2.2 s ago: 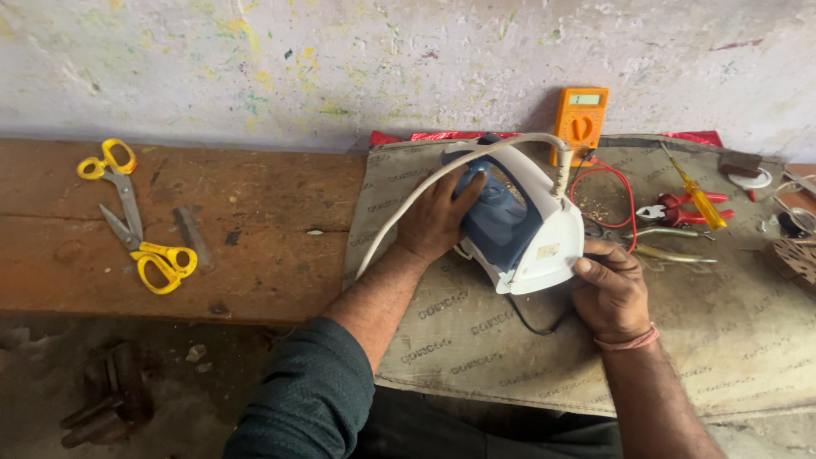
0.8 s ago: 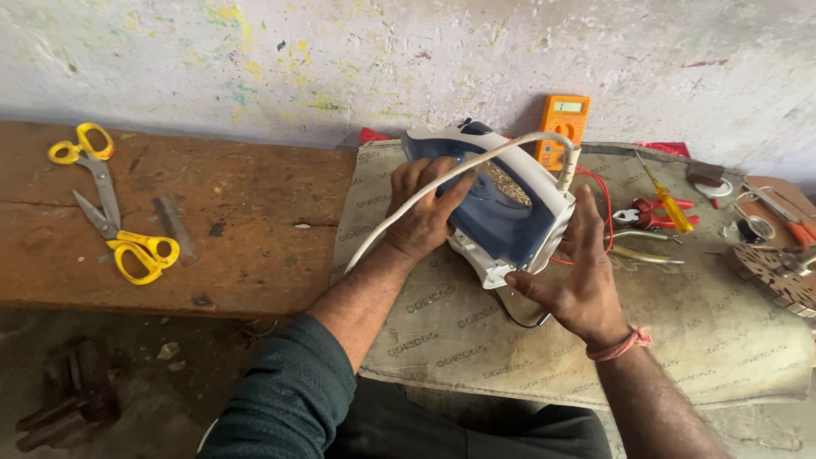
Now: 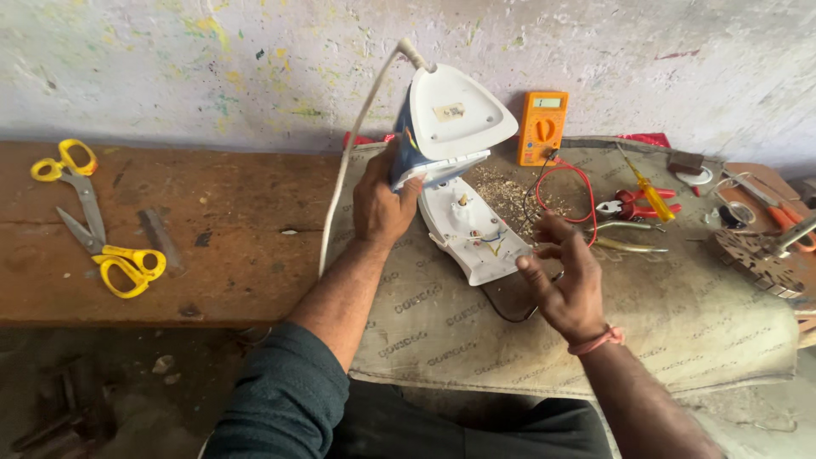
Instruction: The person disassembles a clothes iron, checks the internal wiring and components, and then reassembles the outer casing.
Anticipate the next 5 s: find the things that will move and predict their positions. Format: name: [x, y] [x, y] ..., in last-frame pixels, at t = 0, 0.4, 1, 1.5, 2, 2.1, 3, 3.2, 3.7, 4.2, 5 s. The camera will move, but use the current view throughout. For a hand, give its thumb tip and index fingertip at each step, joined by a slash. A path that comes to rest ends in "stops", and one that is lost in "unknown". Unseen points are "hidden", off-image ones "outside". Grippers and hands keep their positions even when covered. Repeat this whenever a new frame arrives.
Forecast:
blue and white iron upper housing: [446, 128] [461, 141] [430, 202] [449, 217] [442, 223] stops
yellow screwdriver: [649, 190] [649, 190] [649, 190] [649, 190] [649, 190] [649, 190] [649, 190] [649, 190] [649, 190] [649, 190] [627, 173]
left hand: [421, 169]/[398, 140] [426, 181]/[413, 167] [397, 207]/[386, 181] [427, 214]/[424, 184] [466, 238]/[469, 206] [507, 272]/[496, 234] [513, 253]/[506, 248] [510, 250]/[504, 243] stops
right hand: [521, 259]/[552, 209] [519, 268]/[541, 238] [533, 272]/[551, 245] [535, 273]/[550, 249] [534, 273]/[550, 249] [533, 273]/[550, 249] [534, 270]/[549, 246] [547, 236]/[565, 208] [508, 201]/[491, 168] [639, 192]/[647, 178] [634, 168]/[644, 167]

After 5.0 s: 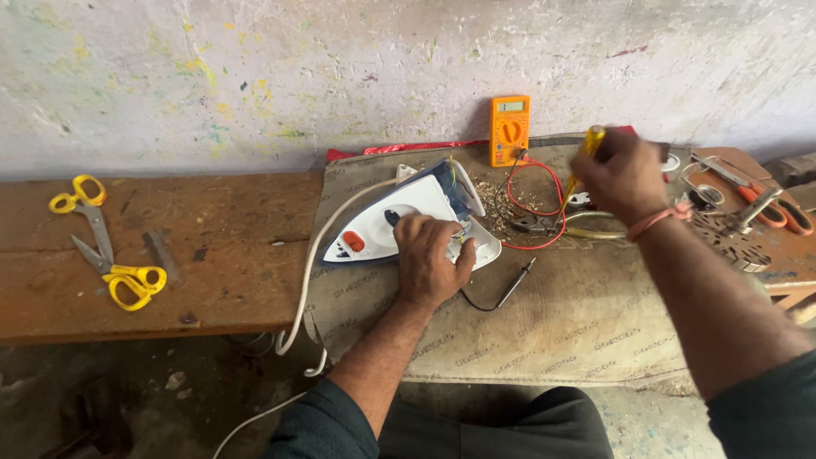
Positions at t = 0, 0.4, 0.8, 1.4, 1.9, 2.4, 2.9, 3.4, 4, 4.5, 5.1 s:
blue and white iron upper housing: [395, 217] [395, 217] [395, 217] [407, 217] [410, 220] [381, 229] [390, 223] [387, 222] [404, 221] [395, 215] [393, 220]
yellow screwdriver: [580, 163] [574, 143] [429, 121] [400, 152] [406, 145] [539, 210] [538, 217] [539, 217] [572, 206] [571, 229] [502, 179]
left hand: [472, 242]/[460, 228] [473, 243]/[459, 228] [461, 243]/[430, 204] [424, 201]/[406, 174] [423, 200]/[406, 176] [463, 200]/[444, 176] [463, 187]/[454, 181] [456, 185]/[449, 182] [454, 184]/[446, 181] [442, 196]/[442, 196] [443, 191]/[437, 189]
right hand: [580, 158]/[592, 156] [527, 158]/[534, 142] [428, 153]/[434, 127] [414, 170]/[412, 145] [425, 169]/[434, 148] [566, 213]/[562, 205] [559, 227]/[562, 208] [559, 225]/[561, 211] [580, 211]/[583, 195] [526, 220]/[539, 204] [478, 189]/[479, 172]

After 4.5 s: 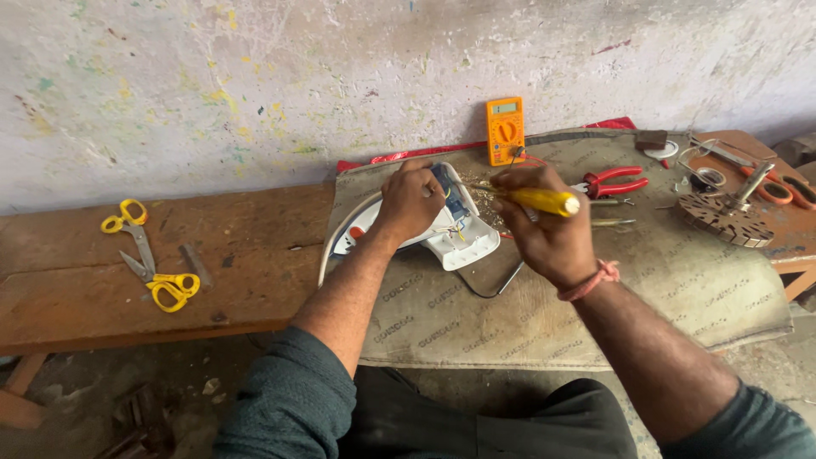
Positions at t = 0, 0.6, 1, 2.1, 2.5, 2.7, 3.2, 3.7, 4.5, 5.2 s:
yellow screwdriver: [525, 196] [468, 160] [426, 157] [468, 149] [544, 224] [557, 226] [538, 205] stops
left hand: [437, 193]/[437, 194] [436, 188]/[431, 187] [442, 189]/[435, 185] [463, 197]/[454, 191] [455, 205]/[449, 202] [457, 209]/[449, 207] [455, 213]/[449, 208] [453, 212]/[450, 202] [461, 227]/[458, 223] [460, 228]/[456, 224]
right hand: [498, 199]/[508, 183] [456, 177]/[454, 161] [434, 174]/[434, 151] [459, 171]/[467, 138] [550, 214]/[540, 197] [559, 225]/[552, 209] [466, 211]/[452, 193] [466, 210]/[467, 205] [471, 218]/[468, 214] [467, 225]/[469, 220]

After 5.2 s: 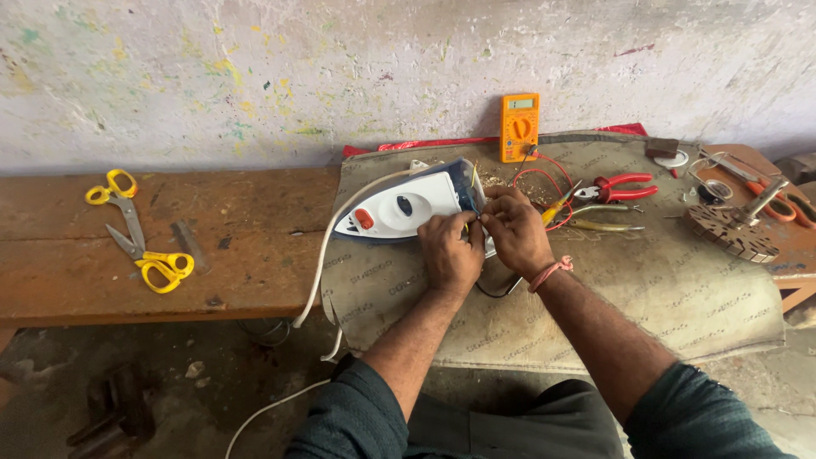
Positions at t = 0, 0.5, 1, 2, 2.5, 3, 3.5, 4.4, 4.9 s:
left hand: [479, 222]/[475, 218] [478, 221]/[475, 216] [474, 219]/[472, 200] [474, 213]/[473, 208] stops
right hand: [485, 219]/[486, 214] [480, 217]/[483, 215] [483, 204]/[488, 214] [501, 213]/[492, 196] [486, 224]/[484, 213] [497, 208]/[497, 202] [484, 224]/[480, 213] [489, 224]/[485, 206] [492, 208]/[494, 214]

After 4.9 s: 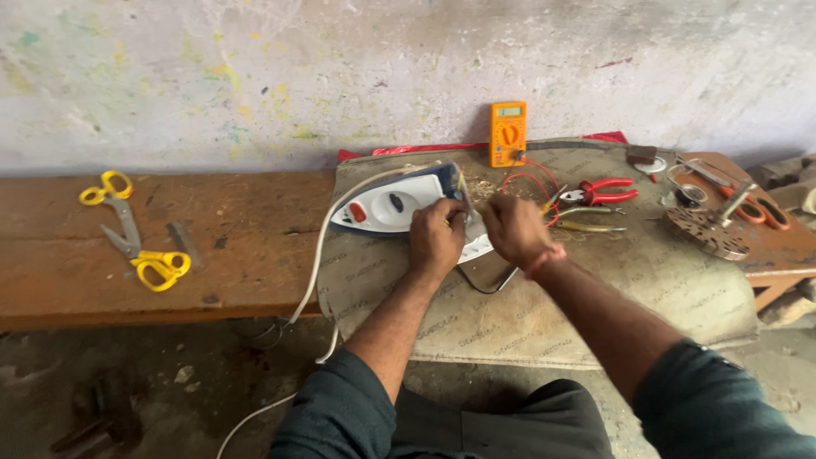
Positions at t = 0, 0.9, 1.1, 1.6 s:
right hand: [481, 208]/[483, 214] [469, 200]/[472, 209] [478, 200]/[479, 218] [589, 226]/[578, 214]

